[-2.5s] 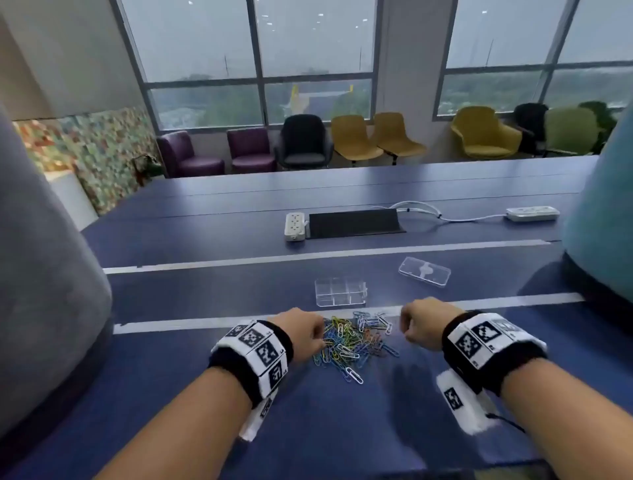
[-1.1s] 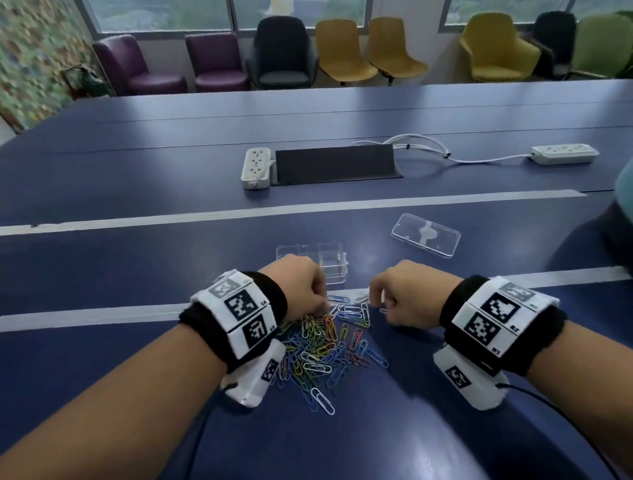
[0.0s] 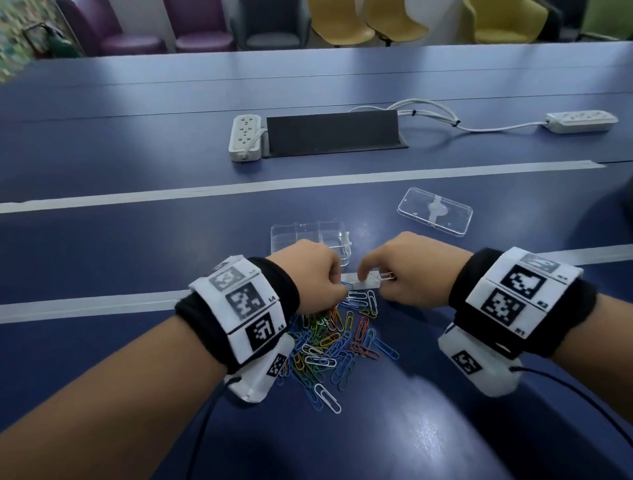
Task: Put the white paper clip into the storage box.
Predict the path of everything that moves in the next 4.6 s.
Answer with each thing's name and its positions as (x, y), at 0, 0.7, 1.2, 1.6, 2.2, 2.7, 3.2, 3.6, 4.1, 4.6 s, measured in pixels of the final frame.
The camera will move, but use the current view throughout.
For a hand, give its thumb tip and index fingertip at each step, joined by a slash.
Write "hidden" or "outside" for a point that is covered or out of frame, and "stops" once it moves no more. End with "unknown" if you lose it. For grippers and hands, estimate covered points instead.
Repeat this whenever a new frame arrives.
small bunch of white paper clips: (384, 277) (376, 281) (340, 226) (339, 249) stops
left hand: (348, 282)/(337, 288) (352, 287)/(339, 284) (340, 266)/(330, 271) (334, 237)/(329, 236) (331, 228)/(346, 195) (327, 261)/(327, 259) (314, 308)/(313, 300) (304, 307)/(300, 309) (290, 311)/(302, 291) (236, 328)/(242, 320)
right hand: (377, 279)/(355, 278) (372, 283)/(357, 282) (334, 229)/(325, 231) (350, 212)/(325, 216) (354, 213)/(327, 190) (337, 303)/(335, 297) (326, 313)/(311, 327) (315, 335)/(316, 336) (319, 308)/(307, 325) (309, 331)/(320, 332)

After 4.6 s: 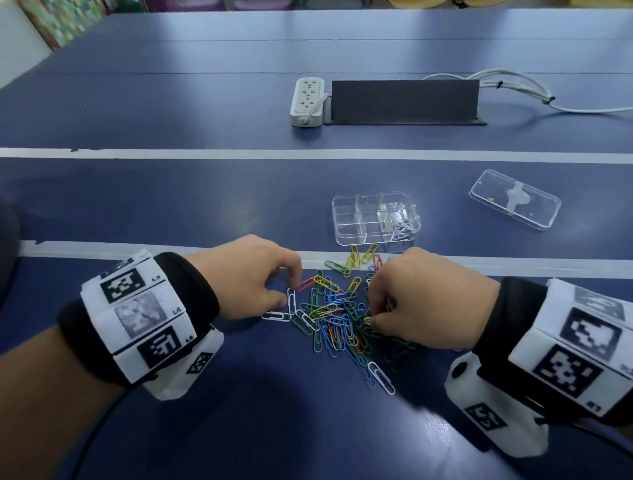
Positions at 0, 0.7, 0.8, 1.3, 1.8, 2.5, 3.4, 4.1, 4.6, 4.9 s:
white paper clip: (276, 317) (288, 298) (297, 279) hidden hidden hidden hidden hidden hidden hidden
white paper clip: hidden (390, 287) (409, 275) hidden hidden hidden hidden hidden hidden hidden
white paper clip: hidden (276, 322) (276, 322) (276, 322) (276, 322) (276, 322) (288, 310) (370, 261) (374, 240) (377, 226)
white paper clip: hidden hidden hidden hidden hidden hidden hidden (428, 276) (437, 275) (418, 293)
left hand: (291, 294)/(298, 287) (285, 300)/(276, 300) (297, 286)/(281, 283) (398, 207)/(384, 204) (412, 198)/(426, 199) (304, 286)/(302, 282) (279, 312)/(278, 307) (381, 285)/(389, 275) (378, 286)/(377, 289) (369, 287)/(367, 289)
right hand: (368, 308)/(377, 311) (388, 289)/(378, 288) (397, 268)/(382, 267) (419, 202)/(396, 199) (445, 199)/(413, 183) (371, 276)/(388, 277) (395, 270)/(403, 271) (409, 293)/(405, 284) (410, 302)/(421, 289) (414, 284)/(428, 286)

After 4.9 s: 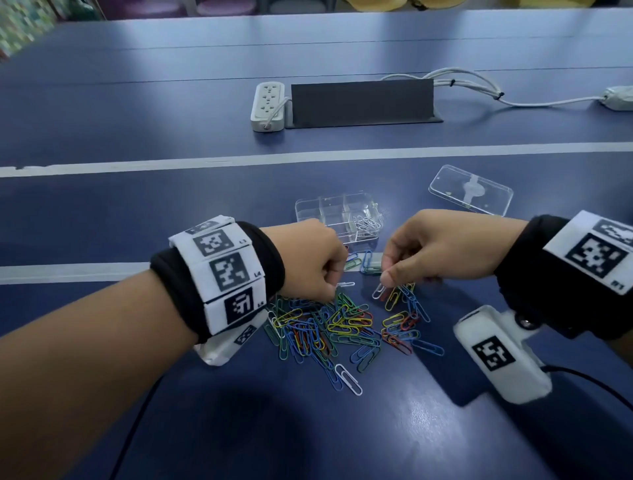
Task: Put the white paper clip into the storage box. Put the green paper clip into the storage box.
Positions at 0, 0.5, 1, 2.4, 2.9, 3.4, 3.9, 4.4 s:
white paper clip: (337, 227) (340, 204) hidden hidden hidden hidden hidden hidden
white paper clip: (380, 290) (371, 206) hidden hidden hidden hidden hidden hidden
left hand: (334, 288)/(331, 290) (347, 220)/(354, 213) (364, 202)/(382, 194) (299, 271)/(297, 270) (303, 303)/(303, 290) (275, 326)/(276, 311) (263, 310)/(272, 313) (249, 313)/(274, 309)
right hand: (375, 281)/(388, 282) (381, 203)/(369, 206) (389, 196)/(365, 190) (342, 256)/(331, 259) (339, 275)/(331, 275) (300, 314)/(317, 306) (346, 271)/(332, 274) (335, 280)/(345, 282)

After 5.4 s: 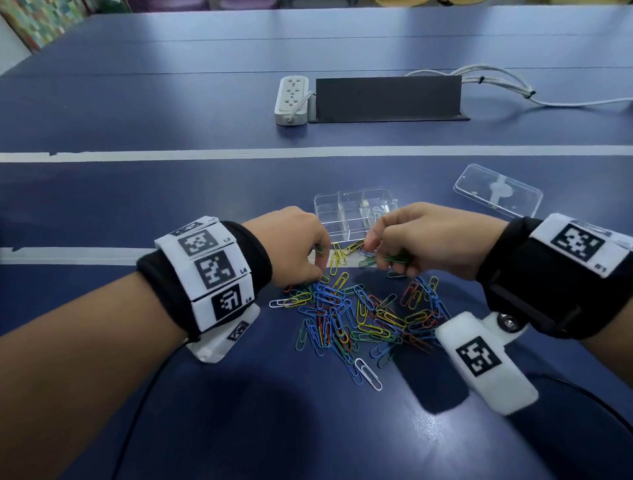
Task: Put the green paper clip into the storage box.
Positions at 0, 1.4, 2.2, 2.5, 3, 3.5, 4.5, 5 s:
small bunch of green paper clips: (398, 259) (393, 212) (377, 204) (365, 212) (358, 226) stops
left hand: (327, 266)/(325, 268) (353, 204)/(369, 213) (355, 208)/(367, 197) (343, 212)/(349, 204) (363, 247)/(359, 252) (374, 251)/(372, 251) (320, 245)/(330, 242) (299, 282)/(293, 284)
right hand: (385, 247)/(368, 255) (368, 208)/(365, 211) (363, 188)/(369, 194) (355, 186)/(349, 187) (389, 269)/(385, 266) (401, 269)/(381, 274) (340, 284)/(356, 280) (358, 262)/(359, 271)

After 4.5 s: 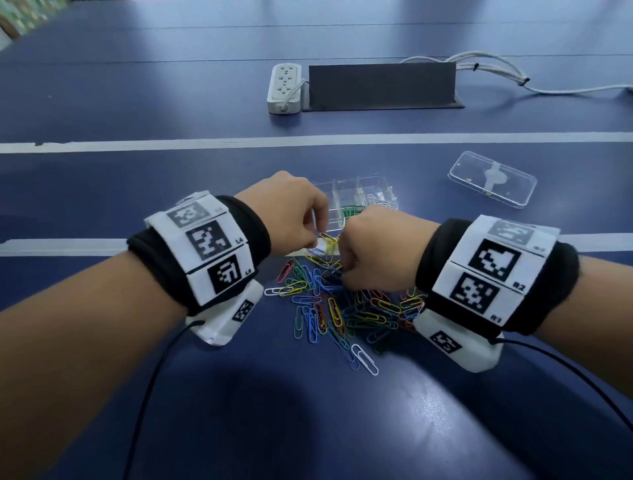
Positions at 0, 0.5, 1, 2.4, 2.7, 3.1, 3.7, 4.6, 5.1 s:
left hand: (315, 233)/(325, 230) (294, 270)/(288, 272) (291, 248)/(315, 252) (277, 277)/(276, 278) (282, 269)/(282, 262) (283, 260)/(284, 260) (301, 223)/(297, 222) (341, 188)/(358, 185) (301, 237)/(302, 235)
right hand: (335, 271)/(351, 267) (353, 249)/(355, 258) (359, 255)/(358, 247) (336, 255)/(354, 258) (341, 271)/(363, 267) (363, 195)/(378, 219) (343, 182)/(347, 191) (378, 195)/(362, 207) (368, 212)/(348, 207)

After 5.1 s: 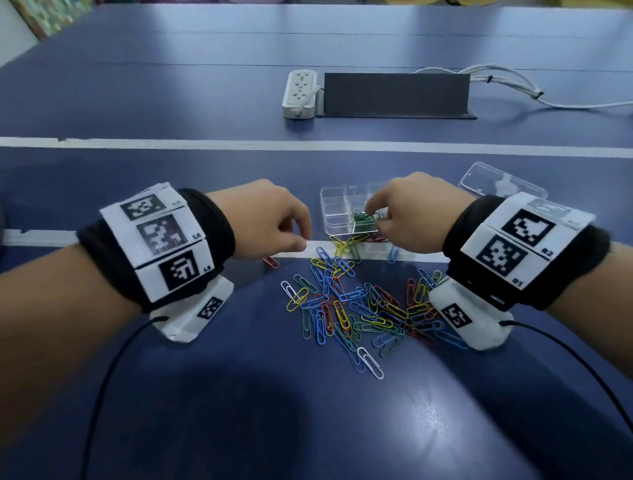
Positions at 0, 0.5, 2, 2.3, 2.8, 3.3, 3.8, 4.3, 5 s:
left hand: (311, 239)/(313, 238) (311, 273)/(312, 269) (310, 325)/(308, 319) (311, 307)/(318, 308) (350, 265)/(358, 275) (354, 195)/(372, 168) (365, 190)/(381, 164) (355, 191)/(380, 199) (346, 341)/(360, 318)
right hand: (379, 218)/(359, 212) (349, 240)/(348, 238) (376, 276)/(360, 282) (374, 306)/(386, 308) (385, 295)/(376, 301) (375, 199)/(360, 184) (366, 180)/(355, 174) (411, 200)/(386, 214) (384, 354)/(394, 349)

